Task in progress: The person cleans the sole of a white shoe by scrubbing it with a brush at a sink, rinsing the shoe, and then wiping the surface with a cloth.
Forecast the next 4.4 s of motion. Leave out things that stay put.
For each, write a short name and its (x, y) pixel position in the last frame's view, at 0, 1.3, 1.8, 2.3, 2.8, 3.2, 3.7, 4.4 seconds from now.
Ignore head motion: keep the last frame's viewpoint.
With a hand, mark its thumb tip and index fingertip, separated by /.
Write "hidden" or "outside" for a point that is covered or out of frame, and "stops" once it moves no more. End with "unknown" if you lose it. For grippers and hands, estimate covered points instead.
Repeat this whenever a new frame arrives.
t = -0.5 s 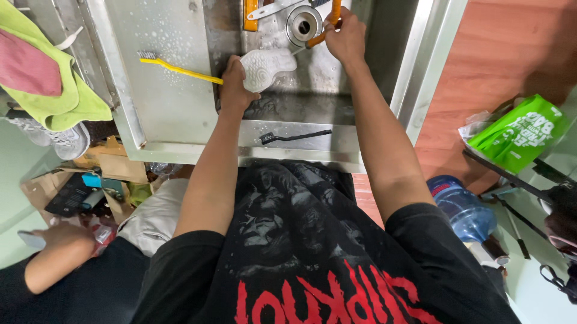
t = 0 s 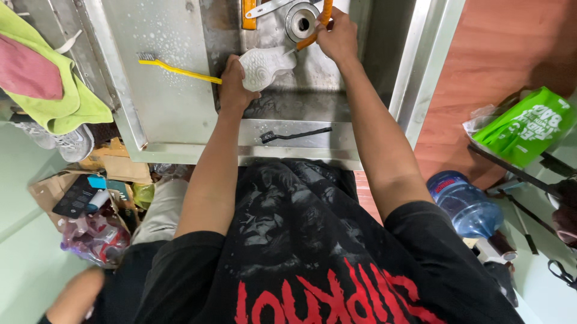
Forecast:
white shoe: (266, 67) (264, 69) (263, 68) (263, 59) (264, 130) (219, 177) (141, 211) (115, 106)
orange hose: (324, 20) (296, 39) (290, 44) (333, 7) (348, 14) (331, 2) outside outside
left hand: (264, 96)/(240, 76) (264, 97)/(241, 78) (263, 96)/(242, 77) (264, 91)/(242, 75) (260, 177)/(205, 126) (218, 229)/(141, 185) (150, 251)/(70, 202) (65, 157)/outside
right hand: (321, 23)/(317, 23) (294, 32)/(293, 32) (287, 32)/(288, 35) (329, 23)/(333, 30) (358, 54)/(353, 59) (347, 65)/(340, 71) (336, 70)/(332, 72) (173, 137)/(197, 95)

